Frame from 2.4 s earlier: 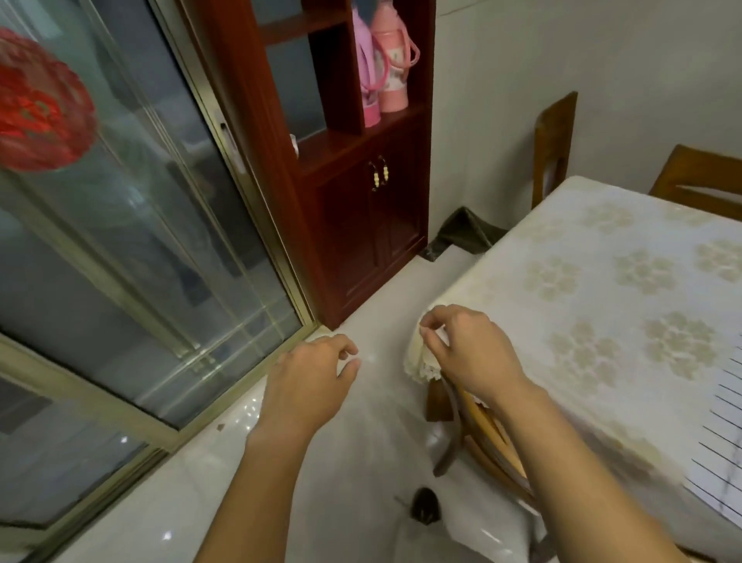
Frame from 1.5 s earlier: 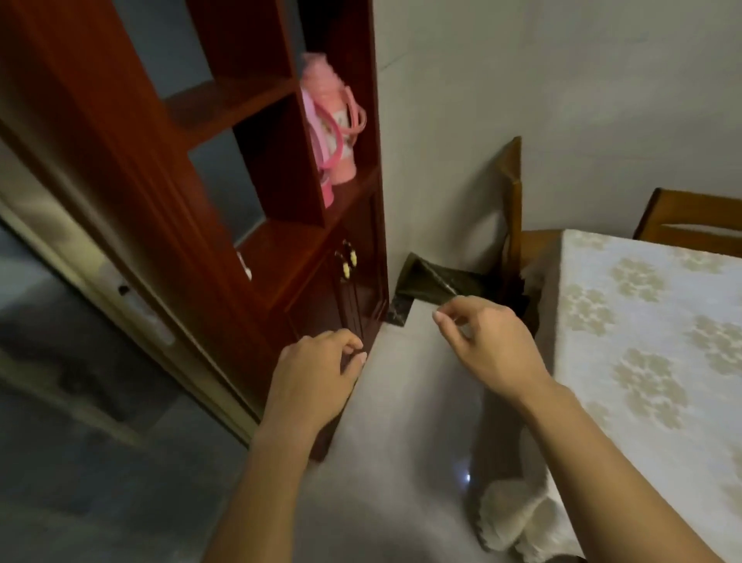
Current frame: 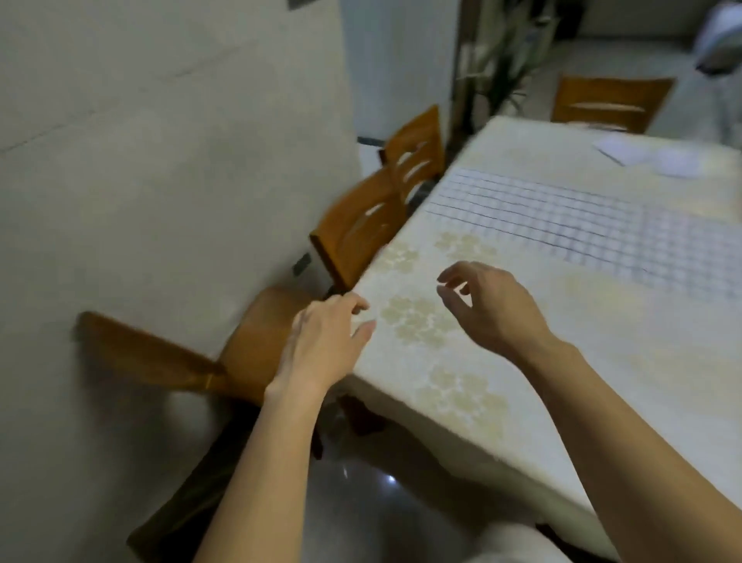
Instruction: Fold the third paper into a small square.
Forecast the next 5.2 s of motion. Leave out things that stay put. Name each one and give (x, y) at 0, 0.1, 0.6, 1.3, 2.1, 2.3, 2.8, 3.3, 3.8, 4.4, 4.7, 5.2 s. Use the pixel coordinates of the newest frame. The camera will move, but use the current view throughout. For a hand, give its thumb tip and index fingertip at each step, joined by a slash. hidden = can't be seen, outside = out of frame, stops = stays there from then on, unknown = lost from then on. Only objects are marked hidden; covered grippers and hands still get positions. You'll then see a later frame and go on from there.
white grid-patterned paper sheet: (530, 216) (530, 216) (530, 216) (530, 216) (495, 214) (492, 223) (478, 262) (488, 311) (514, 352) (518, 348) stops
left hand: (374, 317)/(369, 299) (413, 319)/(410, 301) (426, 268)/(426, 262) (452, 221)/(453, 205) (449, 222)/(453, 211) (452, 233)/(453, 221) (441, 267)/(446, 249) (447, 329)/(452, 307) (481, 354)/(484, 328) (511, 306)/(513, 285) (514, 300)/(516, 280) (491, 280)/(492, 260)
right hand: (437, 285)/(439, 280) (474, 299)/(476, 293) (476, 243)/(477, 243) (484, 242)/(500, 235) (464, 225)/(486, 216) (456, 235)/(479, 227) (430, 276)/(458, 267) (444, 342)/(466, 327) (503, 366)/(528, 350) (541, 319)/(568, 309) (558, 317)/(584, 307) (554, 303)/(573, 291)

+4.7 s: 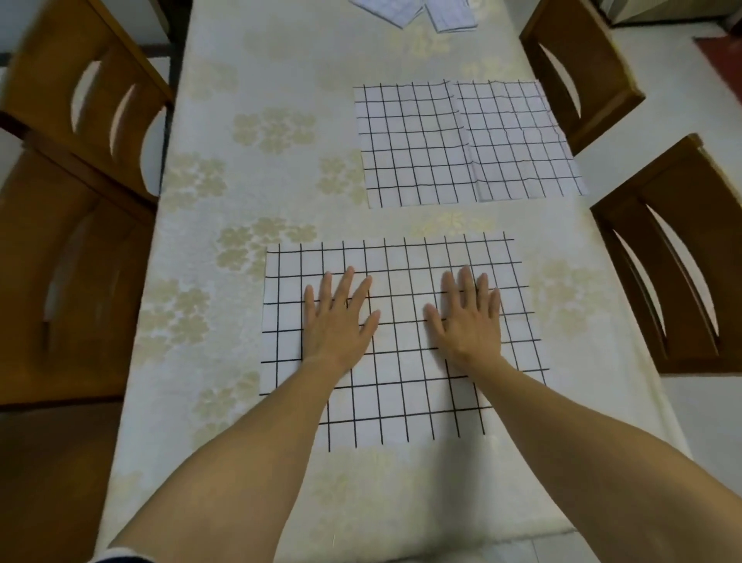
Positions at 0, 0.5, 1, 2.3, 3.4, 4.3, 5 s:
white grid-patterned paper sheet: (400, 333) (400, 331) (395, 332) (391, 339) (327, 345) (319, 340) (324, 337)
left hand: (374, 308)/(362, 272) (331, 289)/(318, 256) (408, 337)/(395, 297) (349, 305)/(343, 281) (273, 300)/(258, 285) (261, 324)/(259, 291) (382, 343)/(366, 303)
right hand: (432, 303)/(452, 270) (419, 283)/(431, 250) (502, 333)/(542, 315) (448, 277)/(441, 257) (354, 353)/(357, 309) (332, 356)/(341, 306) (385, 324)/(386, 291)

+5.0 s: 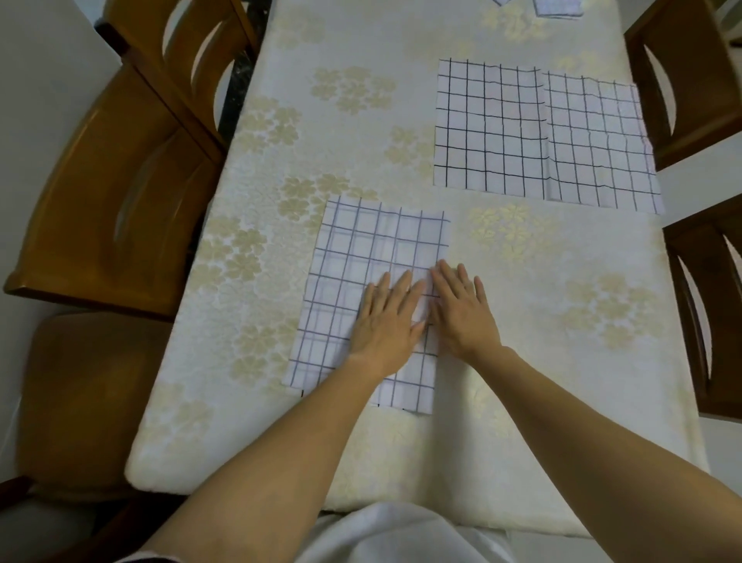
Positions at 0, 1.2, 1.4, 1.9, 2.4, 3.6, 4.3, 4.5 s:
white grid-patterned paper sheet: (371, 300) (374, 302) (373, 303) (374, 305) (374, 305) (390, 316) (442, 306) (443, 305)
left hand: (423, 317)/(415, 276) (455, 354)/(442, 296) (460, 361)/(454, 302) (453, 350)/(444, 296) (449, 348)/(437, 298) (443, 286)/(444, 289) (378, 233)/(373, 235) (408, 235)/(399, 205)
right hand: (432, 299)/(436, 269) (443, 261)/(448, 230) (447, 248)/(453, 217) (444, 264)/(450, 226) (436, 271)/(442, 231) (458, 345)/(469, 352) (535, 244)/(536, 229) (485, 244)/(497, 214)

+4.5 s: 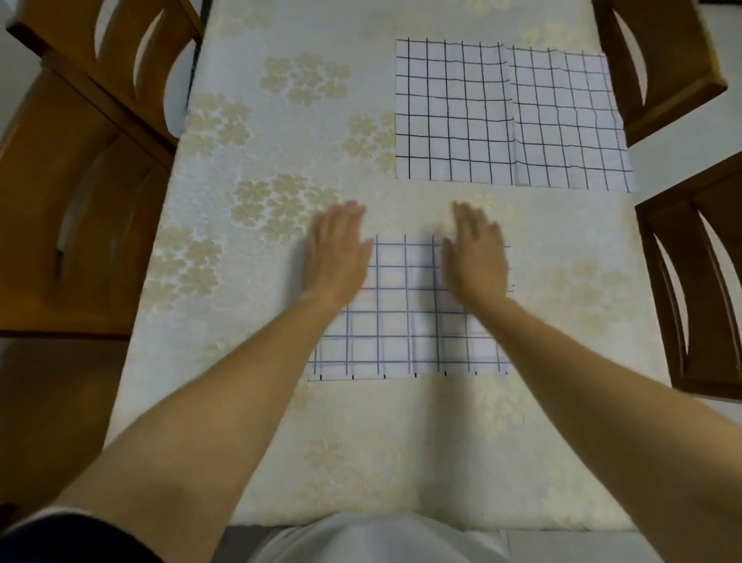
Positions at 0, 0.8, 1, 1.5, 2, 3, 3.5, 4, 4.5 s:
left hand: (367, 235)/(356, 204) (405, 278)/(385, 235) (415, 295)/(398, 252) (413, 293)/(401, 252) (371, 257)/(359, 226) (400, 332)/(391, 231) (414, 334)/(398, 234) (418, 361)/(404, 272) (413, 345)/(410, 305)
right hand: (449, 239)/(461, 206) (442, 270)/(463, 239) (473, 286)/(516, 256) (497, 284)/(507, 299) (443, 252)/(443, 277) (503, 256)/(506, 290) (498, 259)/(503, 293) (478, 250)/(479, 283) (467, 258)/(461, 282)

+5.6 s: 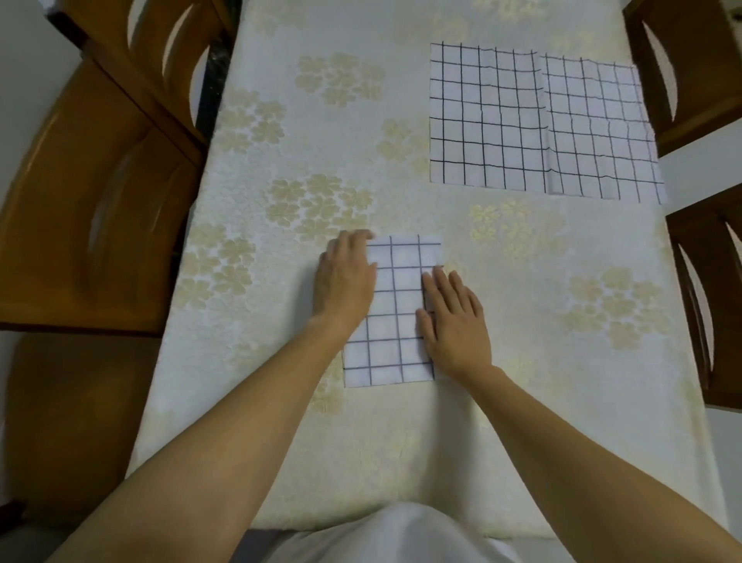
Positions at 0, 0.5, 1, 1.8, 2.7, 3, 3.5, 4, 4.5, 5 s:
white grid-patterned paper sheet: (393, 310) (394, 311) (397, 314) (448, 318) stops
left hand: (371, 261)/(367, 234) (450, 308)/(442, 247) (433, 298)/(445, 272) (402, 262)/(389, 258) (432, 298)/(428, 257) (383, 286)/(369, 247) (421, 305)/(415, 264) (432, 316)/(421, 265) (447, 335)/(439, 281) (455, 350)/(436, 277)
right hand: (424, 309)/(431, 275) (427, 342)/(449, 305) (433, 319)/(452, 325) (503, 271)/(520, 267) (433, 303)/(445, 270) (504, 304)/(526, 274) (476, 303)/(494, 271) (484, 313)/(526, 299) (513, 307)/(511, 328) (510, 311)/(496, 324)

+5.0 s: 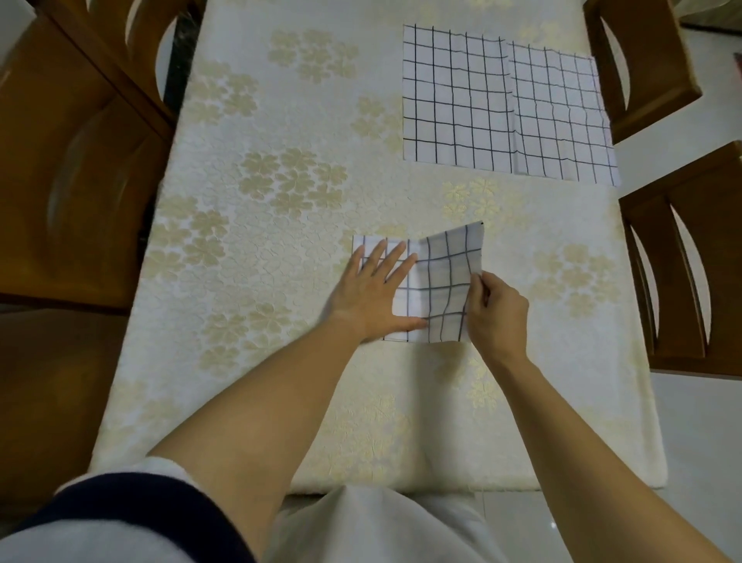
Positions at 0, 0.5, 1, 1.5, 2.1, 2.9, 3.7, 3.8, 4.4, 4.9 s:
white grid-patterned paper sheet: (422, 289) (423, 287) (384, 283) (383, 291) (381, 287) (383, 291) (409, 281) (408, 281) (405, 280) (398, 280)
left hand: (427, 318)/(409, 250) (411, 337)/(412, 237) (372, 230)/(372, 245) (364, 248)/(351, 266) (361, 266)/(362, 242) (401, 267)/(402, 230) (369, 243)/(360, 240) (365, 242)/(354, 222) (361, 276)/(350, 236) (367, 269)/(363, 233)
right hand: (477, 278)/(465, 292) (474, 272)/(461, 275) (388, 270)/(402, 234) (401, 290)/(406, 263) (385, 301)/(404, 267) (411, 287)/(420, 306) (475, 256)/(478, 248) (465, 250)/(467, 233) (437, 273)/(448, 243) (430, 264)/(441, 234)

